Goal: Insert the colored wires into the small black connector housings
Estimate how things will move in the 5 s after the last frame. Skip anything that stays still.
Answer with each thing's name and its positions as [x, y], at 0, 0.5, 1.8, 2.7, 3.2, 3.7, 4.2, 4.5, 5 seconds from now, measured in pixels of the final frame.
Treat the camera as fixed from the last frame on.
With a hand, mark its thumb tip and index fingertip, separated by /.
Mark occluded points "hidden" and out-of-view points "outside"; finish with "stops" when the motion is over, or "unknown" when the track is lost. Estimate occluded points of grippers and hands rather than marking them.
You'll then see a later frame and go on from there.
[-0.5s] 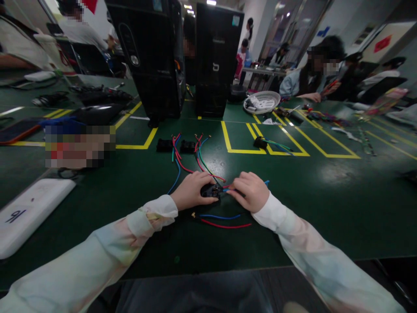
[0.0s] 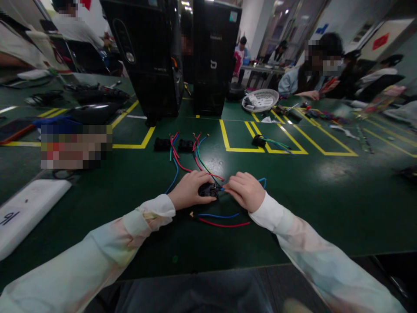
blue wire: [243, 185] [245, 196] [246, 194] [244, 187] [244, 187] [242, 189] [246, 194] [245, 185] [245, 190]

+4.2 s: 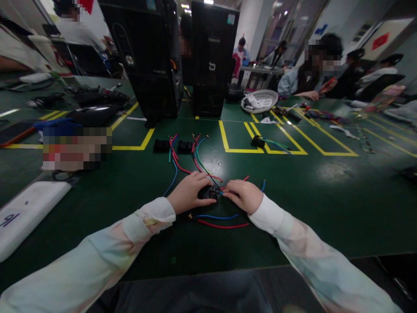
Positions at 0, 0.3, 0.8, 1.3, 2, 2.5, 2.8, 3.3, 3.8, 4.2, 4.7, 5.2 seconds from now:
blue wire: [244, 195] [243, 187] [243, 191] [243, 187] [243, 193] [244, 196] [244, 195] [241, 183] [243, 193] [243, 196] [242, 180] [240, 188]
right hand: [224, 193]/[225, 196] [225, 192]/[226, 192] [224, 191]/[225, 192] [225, 192]/[225, 190] [223, 190]/[226, 192] [223, 193]/[226, 198] [223, 194]/[225, 198] [224, 189]/[225, 189] [223, 192]/[226, 193] [223, 192]/[225, 193] [224, 186]/[222, 188] [223, 190]/[226, 192]

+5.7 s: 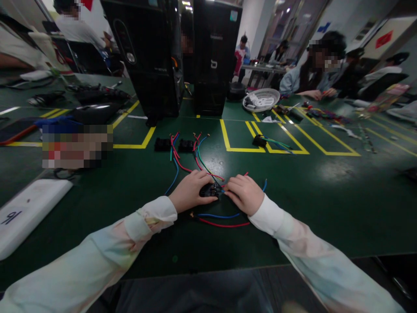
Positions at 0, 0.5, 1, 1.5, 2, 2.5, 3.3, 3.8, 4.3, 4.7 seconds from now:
blue wire: [245, 193] [243, 185] [245, 193] [238, 182] [245, 192] [240, 187] [244, 187] [241, 182] [241, 188] [240, 183]

